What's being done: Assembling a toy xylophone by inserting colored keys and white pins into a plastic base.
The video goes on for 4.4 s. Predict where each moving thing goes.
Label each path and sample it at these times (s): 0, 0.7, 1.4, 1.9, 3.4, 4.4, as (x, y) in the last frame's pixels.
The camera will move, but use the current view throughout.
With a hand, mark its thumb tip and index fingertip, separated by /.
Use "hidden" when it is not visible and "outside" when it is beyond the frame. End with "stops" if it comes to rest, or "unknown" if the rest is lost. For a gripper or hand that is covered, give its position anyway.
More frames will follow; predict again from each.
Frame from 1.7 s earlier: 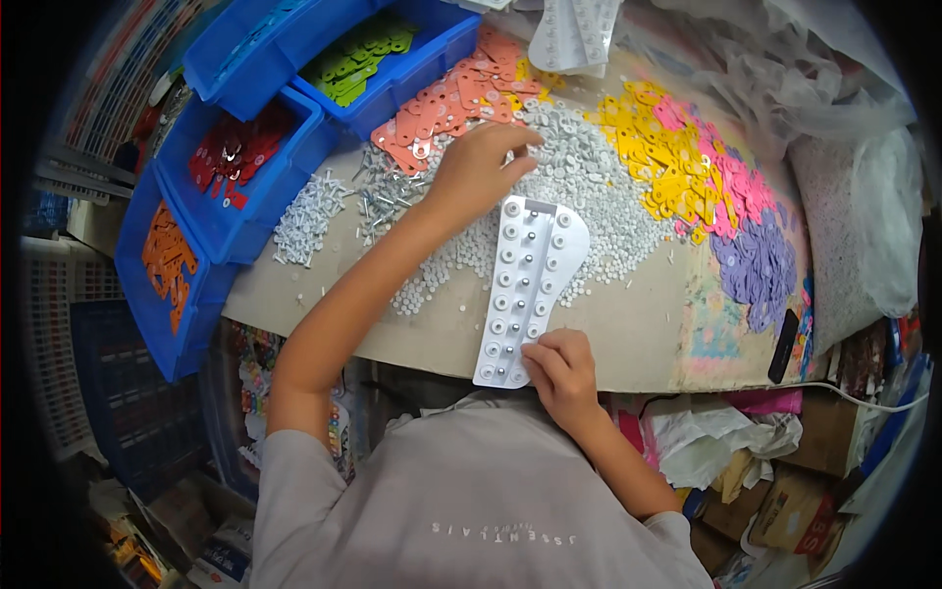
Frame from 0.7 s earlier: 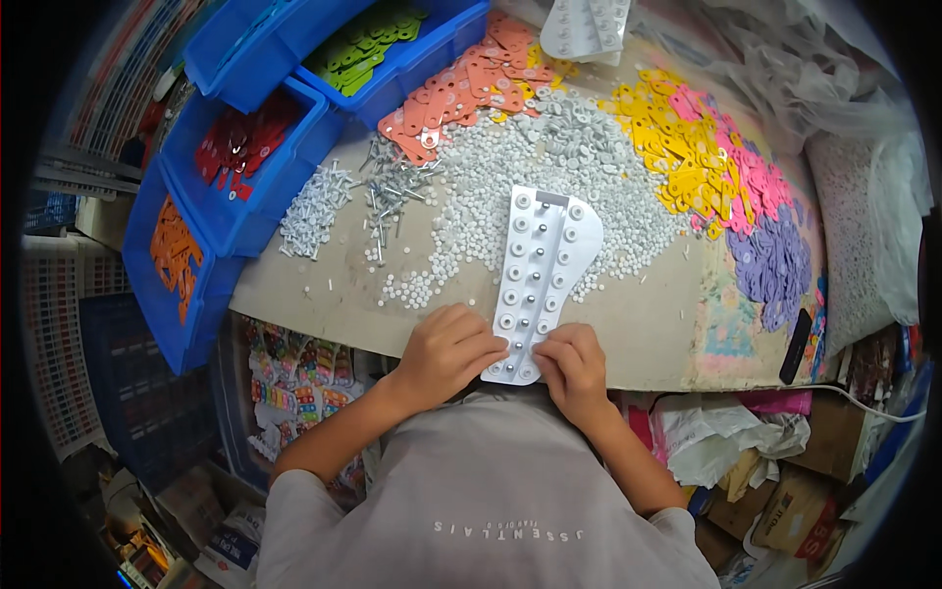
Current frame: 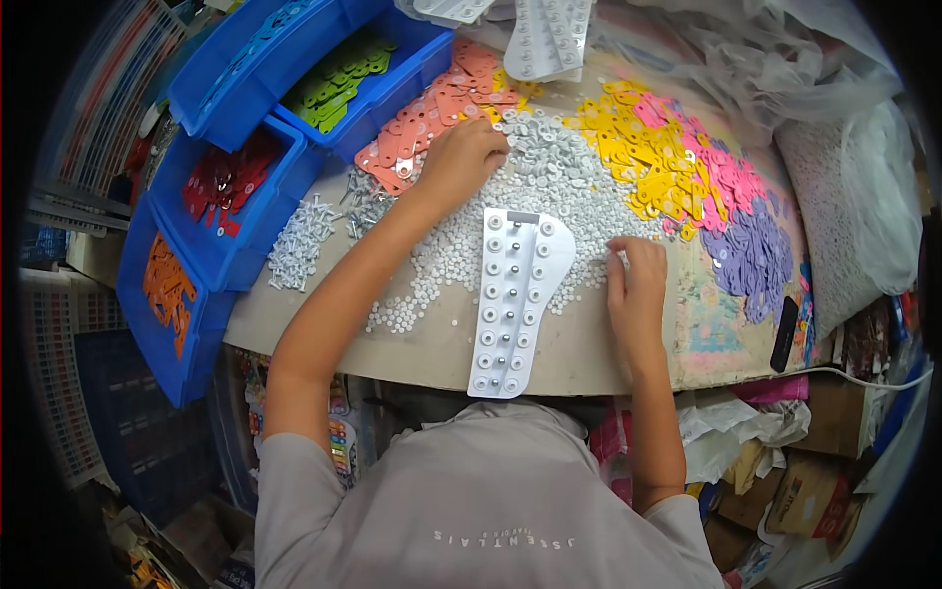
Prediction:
left hand: (500, 158)/(499, 152) (506, 275)/(508, 263) (483, 387)/(483, 380) (487, 389)/(481, 382) (176, 298)/(177, 302) (184, 257)/(192, 250)
right hand: (614, 259)/(614, 249) (550, 184)/(554, 177) (522, 391)/(523, 384) (522, 389)/(523, 381) (256, 206)/(256, 203) (553, 264)/(555, 232)

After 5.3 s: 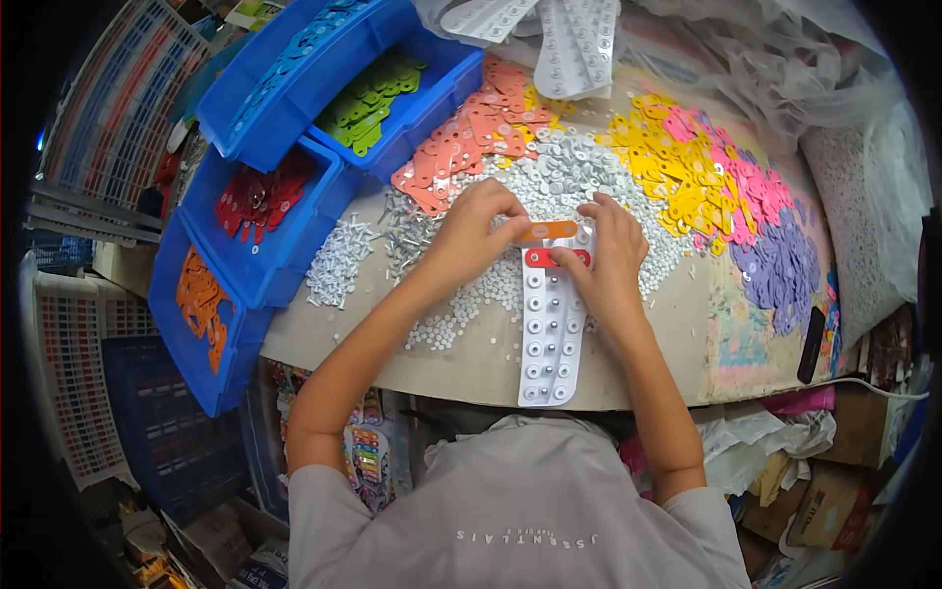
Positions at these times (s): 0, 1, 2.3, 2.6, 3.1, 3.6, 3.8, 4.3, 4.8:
blue xylophone key: hidden hidden hidden hidden (398, 136) (498, 249) (519, 264) (554, 280) (557, 279)
green xylophone key: hidden hidden hidden (401, 97) (585, 253) (560, 301) stops
left hand: (523, 224)/(515, 222) (266, 101)/(268, 84) (305, 80)/(294, 89) (283, 54)/(285, 53) (361, 139)/(373, 125) (474, 257)/(478, 254) (492, 264)/(494, 261) (535, 279)/(529, 272) (532, 253)/(526, 232)
right hand: (559, 253)/(582, 215) (511, 208)/(518, 180) (380, 113)/(383, 97) (410, 93)/(412, 85) (593, 248)/(598, 232) (573, 303)/(573, 289) (564, 307)/(570, 298) (562, 302)/(590, 272) (564, 303)/(588, 276)

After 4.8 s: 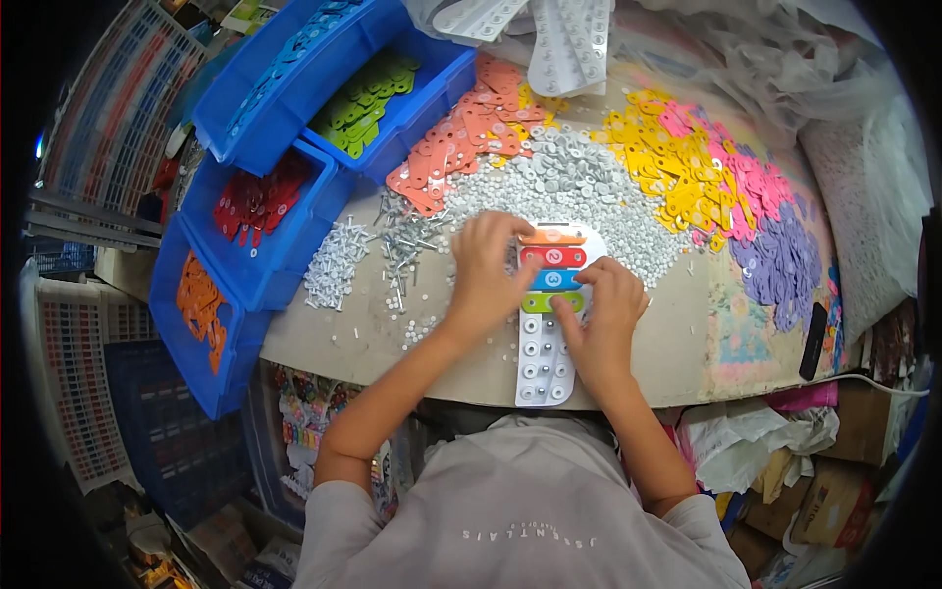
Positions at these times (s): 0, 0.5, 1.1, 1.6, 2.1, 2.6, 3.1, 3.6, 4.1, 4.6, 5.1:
salmon xylophone key: hidden hidden (526, 264) (537, 306) (533, 320) (552, 327) stops
yellow xylophone key: hidden hidden hidden (686, 184) (695, 263) (643, 334) (582, 349) (548, 352) stops
left hand: (529, 254)/(522, 232) (438, 157)/(421, 164) (518, 259)/(525, 260) (521, 310)/(522, 306) (520, 321)/(513, 314) (545, 328)/(537, 319) (524, 337)/(514, 320) (530, 350)/(510, 308) (509, 349)/(497, 319) (483, 336)/(480, 326) (483, 336)/(481, 330)
right hand: (561, 303)/(585, 276) (641, 237)/(651, 218) (684, 202)/(689, 196) (689, 202)/(695, 197) (719, 242)/(707, 247) (663, 310)/(656, 317) (591, 349)/(584, 333) (566, 349)/(570, 340) (630, 305)/(639, 302) (735, 233)/(747, 224) (756, 238)/(757, 236)

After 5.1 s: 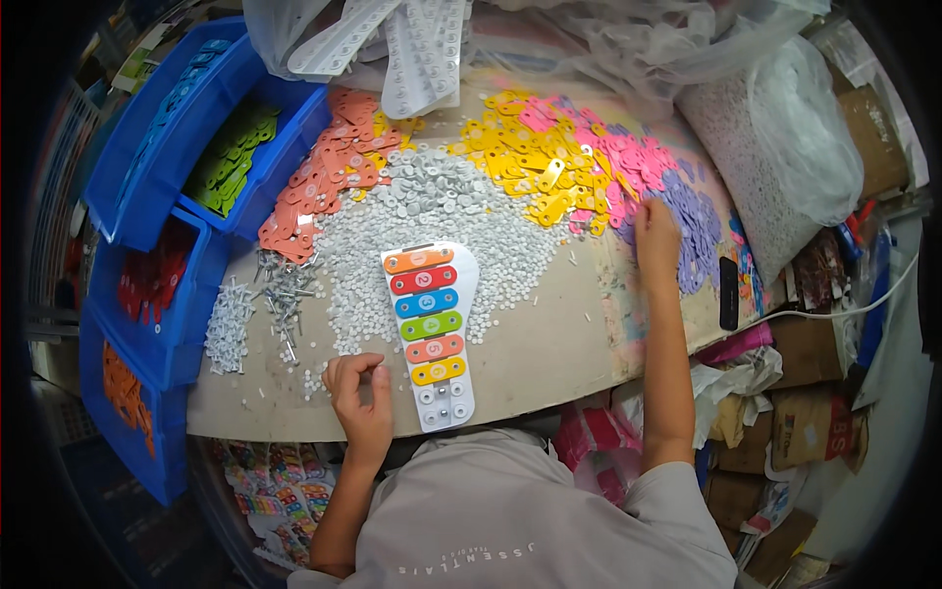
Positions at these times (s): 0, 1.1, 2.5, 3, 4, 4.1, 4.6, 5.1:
pink xylophone key: hidden (422, 385) (443, 393) stops
left hand: (379, 370)/(376, 364) (413, 397)/(414, 380) (437, 407)/(403, 374) (329, 373)/(317, 365) (266, 365)/(263, 360) (315, 368)/(306, 364) (365, 369)/(359, 371) (361, 365)/(358, 369)
right hand: (642, 210)/(642, 208) (640, 239)/(656, 242) (467, 410)/(475, 398) (501, 375)/(512, 381) (569, 262)/(572, 257) (563, 251)/(566, 247) (511, 234)/(510, 214) (559, 273)/(562, 248)

